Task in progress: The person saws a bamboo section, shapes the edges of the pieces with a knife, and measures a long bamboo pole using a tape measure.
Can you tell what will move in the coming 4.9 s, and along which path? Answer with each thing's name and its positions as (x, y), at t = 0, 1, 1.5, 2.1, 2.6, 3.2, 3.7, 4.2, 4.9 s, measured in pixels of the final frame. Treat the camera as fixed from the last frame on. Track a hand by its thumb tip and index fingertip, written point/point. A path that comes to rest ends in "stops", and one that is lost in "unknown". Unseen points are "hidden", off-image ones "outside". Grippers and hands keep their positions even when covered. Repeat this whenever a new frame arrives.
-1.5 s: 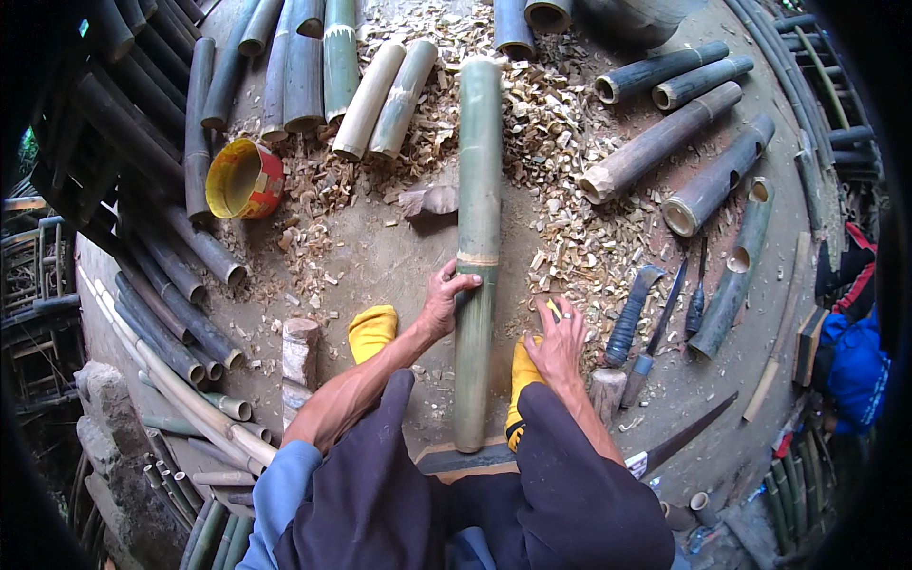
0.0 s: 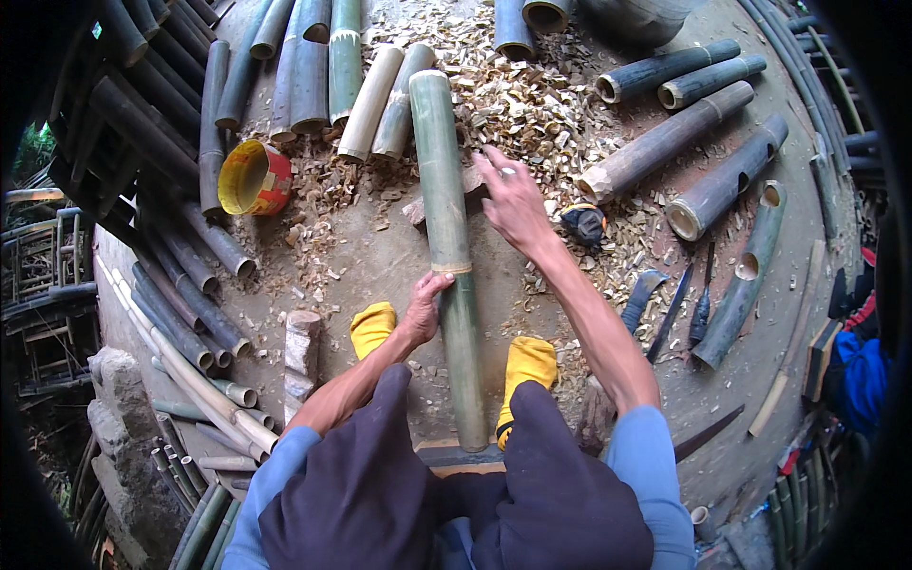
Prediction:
long green bamboo pole: (450, 262) (464, 263) (513, 276) (496, 281) (473, 248) stops
flat reddish wooden block: (428, 204) (479, 183) (458, 220) (462, 223) (455, 184) stops
black and orange tape measure: (583, 224) (583, 224) (583, 224) (583, 224) (583, 224) (555, 263) (464, 325) (427, 341) (466, 202)
curved knife with blue wrapped handle: (638, 299) (638, 299) (638, 299) (638, 299) (638, 299) (638, 299) (638, 299) (638, 299) (608, 350)
left hand: (448, 278)/(454, 270) (440, 205)/(434, 168) (447, 250)/(443, 215) (436, 243)/(429, 211) (460, 231)/(443, 204) (474, 255)/(477, 248) (483, 329)/(483, 326) (446, 315)/(449, 325) (463, 170)/(483, 177)
right hand: (494, 201)/(485, 165) (510, 266)/(543, 218) (477, 306)/(527, 256) (468, 307)/(513, 262) (491, 262)/(531, 226) (539, 261)/(573, 242) (469, 351)/(473, 305) (628, 286)/(641, 272) (609, 336)/(622, 321)

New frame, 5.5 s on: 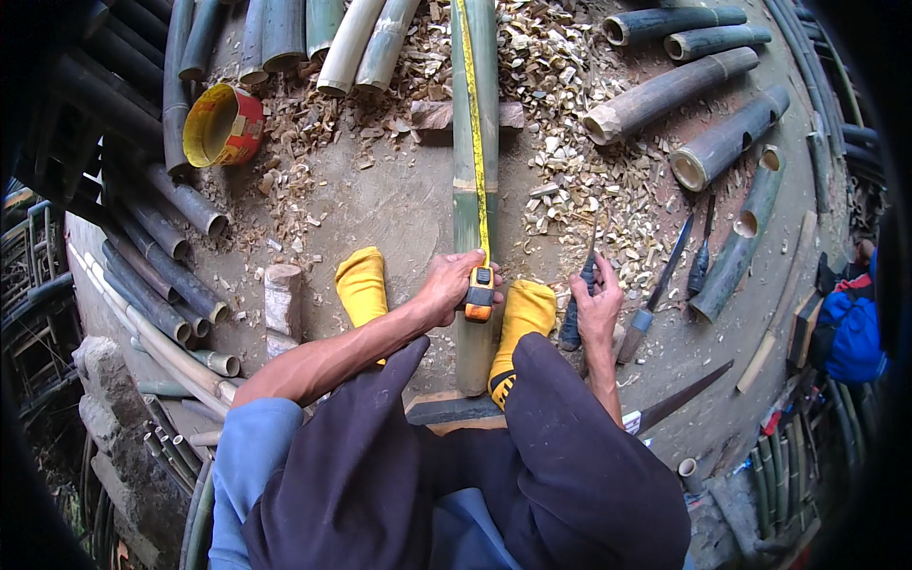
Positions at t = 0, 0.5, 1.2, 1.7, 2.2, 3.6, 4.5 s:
black and orange tape measure: (480, 294) (478, 325) (475, 326) (356, 243) hidden (304, 216) (304, 216)
pale peeled bamboo tube: (351, 38) (351, 38) (351, 38) (351, 38) (351, 38) (543, 170) (434, 252)
curved knife with blue wrapped handle: (584, 282) (581, 283) (587, 261) (631, 223) (629, 223) (636, 236) (636, 236)
left hand: (483, 251)/(494, 269) (486, 285)/(495, 307) (485, 289)/(493, 309) (356, 211)/(364, 209) (318, 176)/(304, 167) (635, 51)/(580, 49) (429, 201)/(415, 190)
right hand: (576, 276)/(593, 255) (572, 285)/(580, 265) (580, 269)/(592, 241) (623, 233)/(638, 214) (624, 232)/(638, 215) (545, 338)/(488, 269) (451, 329)/(476, 289)

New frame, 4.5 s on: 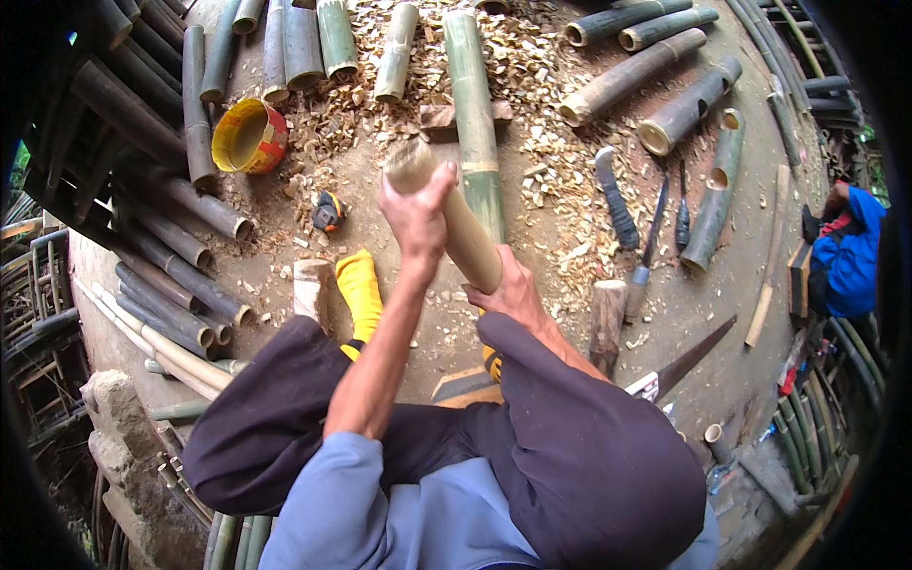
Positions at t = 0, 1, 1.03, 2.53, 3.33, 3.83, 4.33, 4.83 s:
pale peeled bamboo tube: (449, 217) (451, 217) (446, 221) (419, 204) (432, 188) (464, 212) (463, 211) (463, 180)
left hand: (444, 165)/(431, 163) (469, 213)/(428, 168) (473, 220)/(429, 177) (410, 188)/(374, 163) (431, 177)/(390, 149) (505, 204)/(452, 152) (500, 199)/(452, 148) (493, 193)/(446, 148)
right hand: (469, 291)/(486, 253) (478, 237)/(501, 207) (475, 235)/(498, 206) (470, 179)/(477, 183) (466, 190)/(476, 183) (494, 218)/(498, 187) (488, 217)/(494, 182) (577, 221)/(589, 199)

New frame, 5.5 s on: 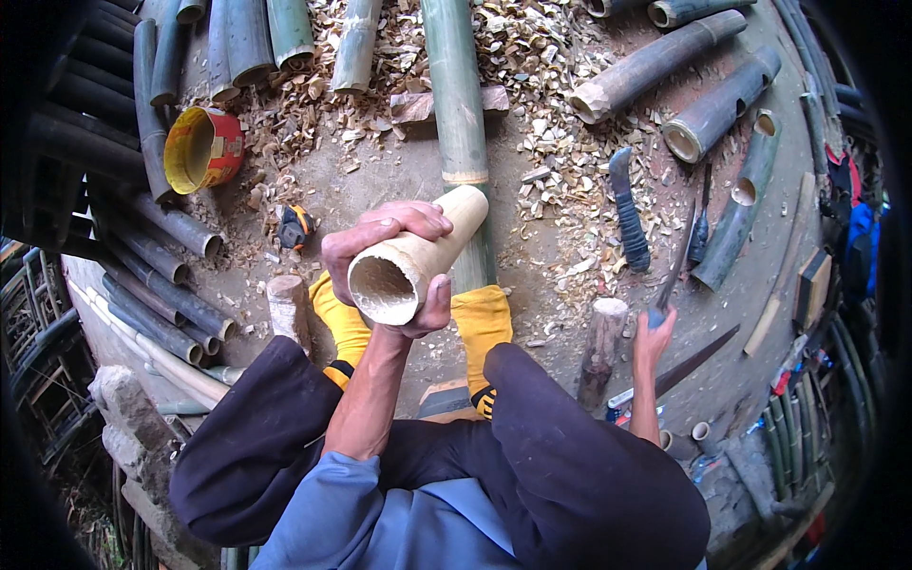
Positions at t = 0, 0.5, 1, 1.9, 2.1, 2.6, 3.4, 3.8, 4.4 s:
pale peeled bamboo tube: (423, 249) (428, 251) (379, 208) (325, 162) (325, 162) (327, 155) (316, 64) stops
long dark machete: (670, 281) (552, 199) (555, 250) (613, 279) (607, 266) (597, 260) (377, 153) (358, 119) (390, 187)
thick wooden log mallet: (598, 353) (598, 353) (598, 353) (598, 353) (598, 353) (598, 353) (602, 332) (597, 335) (538, 229)
right hand: (642, 317)/(668, 303) (621, 229)/(623, 208) (608, 256)/(607, 241) (595, 329)/(604, 325) (586, 319)/(596, 316) (578, 309)/(596, 291) (588, 351)/(633, 330) (577, 371)/(614, 340) (524, 267)/(569, 201)

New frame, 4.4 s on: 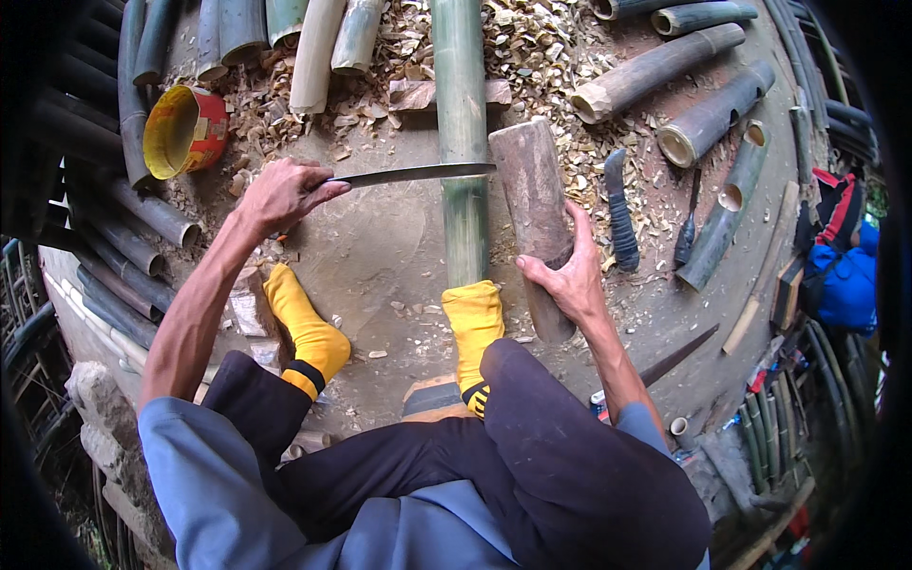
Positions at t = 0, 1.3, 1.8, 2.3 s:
thick wooden log mallet: (537, 225) (568, 84) (567, 101) (538, 166)
right hand: (522, 263)/(566, 198) (530, 139)/(556, 13) (535, 159)/(552, 56) (516, 244)/(546, 171)

